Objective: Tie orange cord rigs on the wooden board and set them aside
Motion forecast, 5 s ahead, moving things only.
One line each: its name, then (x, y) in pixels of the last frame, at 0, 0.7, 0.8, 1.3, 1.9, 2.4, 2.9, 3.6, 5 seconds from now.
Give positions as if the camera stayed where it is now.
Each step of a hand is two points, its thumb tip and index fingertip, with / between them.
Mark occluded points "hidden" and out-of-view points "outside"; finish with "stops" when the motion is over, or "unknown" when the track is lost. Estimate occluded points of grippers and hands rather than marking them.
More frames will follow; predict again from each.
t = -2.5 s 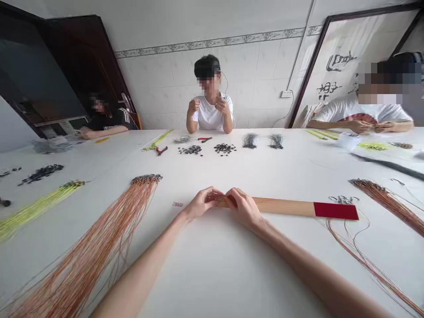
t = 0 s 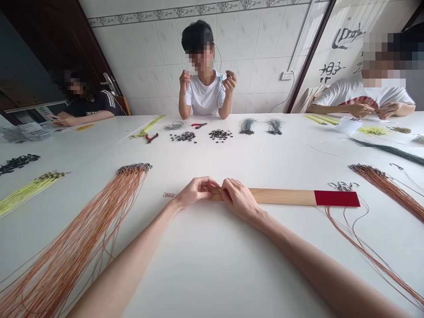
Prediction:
left hand: (212, 196)/(218, 189) (213, 196)/(219, 188) (213, 195)/(220, 188) (212, 196)/(218, 188) (213, 196)/(218, 188) (213, 196)/(218, 189) (213, 196)/(218, 189) (212, 196)/(218, 189) (208, 188)/(213, 185)

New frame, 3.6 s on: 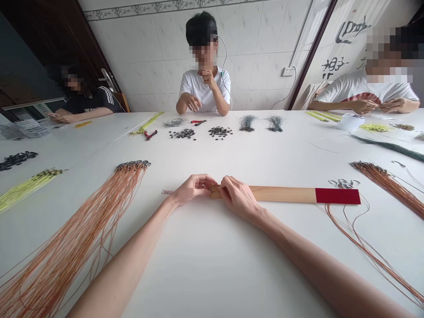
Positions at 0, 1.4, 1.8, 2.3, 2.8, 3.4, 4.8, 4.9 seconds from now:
left hand: (211, 193)/(216, 186) (207, 185)/(212, 183) (207, 186)/(212, 184) (206, 189)/(213, 187) (208, 196)/(219, 188) (214, 194)/(220, 189) (53, 99)/(57, 107) (50, 99)/(54, 107)
right hand: (224, 187)/(227, 193) (226, 189)/(226, 194) (226, 189)/(227, 194) (225, 188)/(227, 193) (223, 187)/(226, 194) (223, 186)/(223, 191) (218, 193)/(220, 203) (215, 196)/(218, 205)

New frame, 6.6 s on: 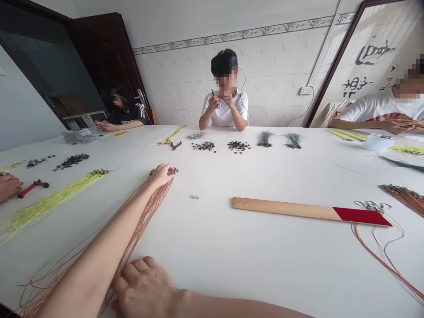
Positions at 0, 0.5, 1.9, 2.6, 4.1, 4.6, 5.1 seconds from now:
wooden board with red end: (309, 211) (309, 211) (293, 205) (282, 199) (295, 211) (292, 209) (288, 208)
left hand: (173, 175)/(173, 171) (185, 174)/(189, 170) (243, 203)/(240, 194) (227, 192)/(225, 187) (232, 205)/(232, 197) stops
right hand: (111, 307)/(121, 291) (161, 281)/(159, 281) (382, 218)/(373, 219) (378, 211)/(372, 212) unknown

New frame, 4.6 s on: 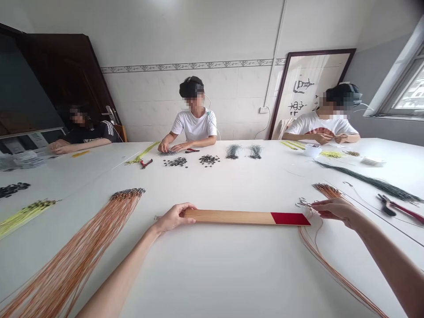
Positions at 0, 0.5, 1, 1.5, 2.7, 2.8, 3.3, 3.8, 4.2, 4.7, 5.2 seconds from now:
orange cord rig with hook: hidden hidden (321, 218) (279, 218) (267, 232) stops
left hand: (196, 221)/(197, 212) (196, 219)/(197, 211) (196, 219)/(197, 212) (197, 222)/(199, 211) (189, 218)/(197, 203) (189, 218)/(197, 204) (189, 219)/(196, 205) (189, 218)/(197, 206) (190, 219)/(196, 207) stops

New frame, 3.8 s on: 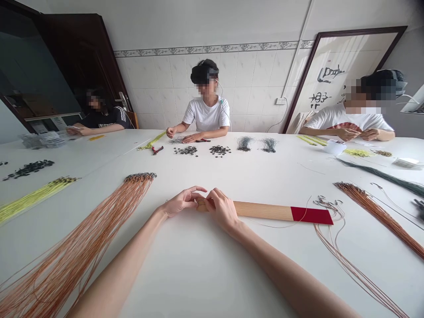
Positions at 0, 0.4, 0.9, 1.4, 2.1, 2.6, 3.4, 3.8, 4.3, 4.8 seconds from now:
left hand: (200, 205)/(208, 194) (200, 206)/(207, 195) (201, 206)/(209, 196) (201, 207)/(208, 197) (200, 208)/(209, 199) (199, 208)/(208, 200) (200, 208)/(208, 200) (200, 209)/(208, 200) (194, 203)/(201, 195) (192, 199)/(195, 196)

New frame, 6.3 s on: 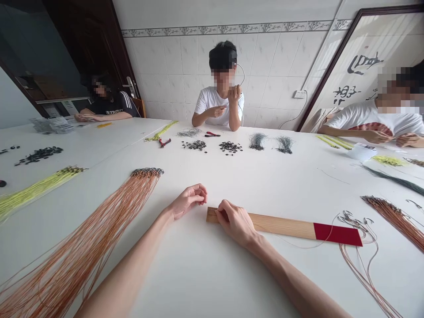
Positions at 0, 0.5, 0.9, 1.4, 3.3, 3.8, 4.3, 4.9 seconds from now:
orange cord rig with hook: (305, 247) (304, 243) (305, 243) (309, 245) (118, 243) hidden hidden hidden
left hand: (205, 199)/(206, 196) (205, 198)/(206, 196) (206, 197)/(209, 198) (208, 207)/(213, 209) (156, 170)/(155, 173) (191, 187)/(192, 185) (217, 216)/(220, 207) (213, 219)/(218, 211)

